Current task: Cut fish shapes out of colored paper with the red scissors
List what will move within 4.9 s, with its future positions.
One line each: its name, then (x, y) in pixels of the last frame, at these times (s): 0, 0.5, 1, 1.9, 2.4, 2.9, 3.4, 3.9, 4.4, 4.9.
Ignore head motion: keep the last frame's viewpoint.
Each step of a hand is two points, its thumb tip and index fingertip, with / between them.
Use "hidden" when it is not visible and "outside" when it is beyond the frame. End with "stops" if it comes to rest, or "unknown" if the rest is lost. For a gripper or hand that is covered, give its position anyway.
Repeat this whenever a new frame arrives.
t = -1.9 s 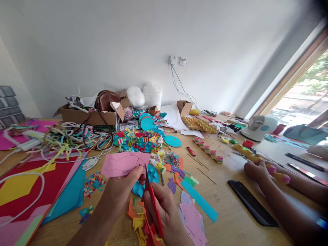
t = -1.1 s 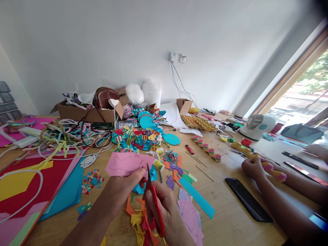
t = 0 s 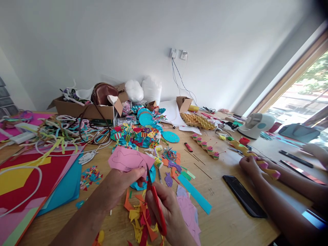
red-handled scissors: (152, 191) (153, 192) (154, 193) (154, 194) (155, 195) stops
pink paper with fish outline: (130, 161) (132, 162) (133, 163) (135, 164) (136, 164) (136, 165) (137, 166) (138, 166) (140, 166) (141, 168)
left hand: (145, 169)/(145, 177) (144, 167)/(143, 175) (145, 169)/(143, 181) (145, 168)/(147, 174) (145, 167)/(147, 174) (145, 170)/(148, 177) (146, 170)/(150, 180) (148, 171)/(150, 179) (150, 170)/(151, 178) (152, 173)/(153, 182)
right hand: (144, 188)/(150, 207) (142, 190)/(149, 208) (146, 191)/(155, 209) (144, 191)/(155, 210) (147, 195)/(157, 211) (147, 196)/(155, 212) (147, 196)/(157, 212) (148, 195)/(158, 211) (148, 193)/(156, 210) (149, 192)/(155, 210)

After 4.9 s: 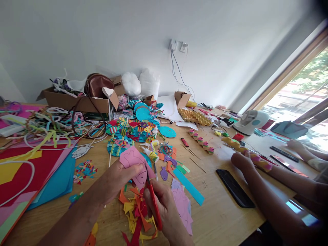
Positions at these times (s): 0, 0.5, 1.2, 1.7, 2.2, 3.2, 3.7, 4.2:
pink paper with fish outline: (135, 163) (138, 164) (140, 164) (141, 166) (140, 166) (139, 167) stops
right hand: (143, 186)/(149, 203) (146, 186)/(151, 203) (148, 183)/(138, 196) (149, 184)/(142, 200) (149, 186)/(149, 203) (148, 188)/(148, 206) (150, 188)/(149, 207) (148, 190)/(151, 208)

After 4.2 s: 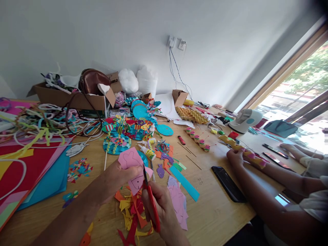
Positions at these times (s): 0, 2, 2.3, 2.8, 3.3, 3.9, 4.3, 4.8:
red-handled scissors: (149, 191) (158, 158) (176, 148) (168, 155) (148, 190) stops
pink paper with fish outline: (133, 165) (136, 170) (147, 152) (140, 151) (133, 150) (135, 154) (135, 155) (137, 157)
left hand: (144, 168)/(142, 173) (139, 177)/(136, 185) (137, 154)/(137, 153) (143, 158)/(141, 161) (133, 156)/(134, 160) (134, 161)/(139, 162) (136, 161)/(140, 163) (136, 164)/(138, 166)
right hand: (143, 187)/(147, 205) (142, 168)/(148, 163) (156, 151)/(164, 150) (151, 153)/(157, 154) (133, 191)/(146, 211) (132, 190)/(145, 209) (134, 189)/(147, 209) (136, 194)/(150, 211)

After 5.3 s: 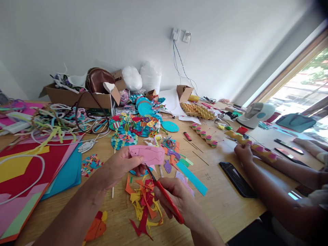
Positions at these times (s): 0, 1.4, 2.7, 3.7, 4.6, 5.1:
pink paper with fish outline: (147, 154) (148, 157) (151, 156) (149, 158) (148, 163) (148, 163)
left hand: (146, 162)/(149, 164) (147, 163)/(148, 168) (150, 159)/(144, 160) (155, 161)/(153, 163) (158, 165)/(155, 169) (156, 165)/(156, 168)
right hand: (148, 189)/(161, 202) (148, 190)/(162, 205) (153, 188)/(168, 202) (158, 180)/(152, 195) (157, 181)/(153, 197) (157, 180)/(159, 196)

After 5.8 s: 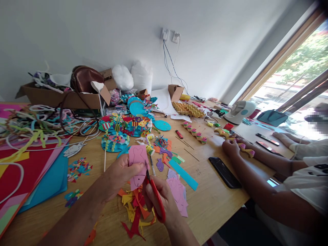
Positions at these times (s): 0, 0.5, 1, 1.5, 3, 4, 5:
pink paper with fish outline: (138, 165) (138, 165) (138, 165) (138, 166) (137, 171) stops
left hand: (148, 167)/(147, 169) (148, 167)/(147, 169) (147, 163)/(146, 169) (149, 166)/(148, 170) (146, 167)/(150, 168) (146, 163)/(147, 165) (148, 159)/(143, 163)

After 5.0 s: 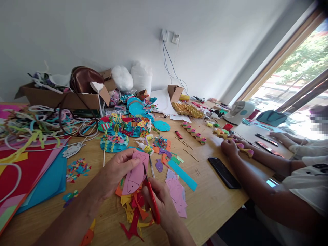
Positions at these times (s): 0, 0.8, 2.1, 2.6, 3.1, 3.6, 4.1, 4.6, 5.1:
red-handled scissors: (150, 188) (155, 202) (155, 209) (156, 211) (156, 205) (156, 197) (153, 190) (154, 192) (155, 193)
pink paper with fish outline: (136, 172) (149, 177) (151, 178) (151, 182) (147, 184) (144, 186) (141, 187) (139, 191) (138, 192)
left hand: (146, 159)/(141, 163) (151, 163)/(145, 169) (153, 163)/(144, 171) (152, 166)/(147, 172) (149, 167)/(145, 173) (150, 165)/(146, 173) (148, 165)/(142, 173) (149, 170)/(140, 176) (147, 172)/(140, 176)
right hand: (142, 183)/(146, 199) (145, 180)/(133, 189) (143, 183)/(134, 190) (144, 184)/(133, 189) (145, 184)/(143, 198) (146, 182)/(138, 199) (146, 183)/(145, 203) (146, 186)/(144, 204) (145, 190)/(154, 205)

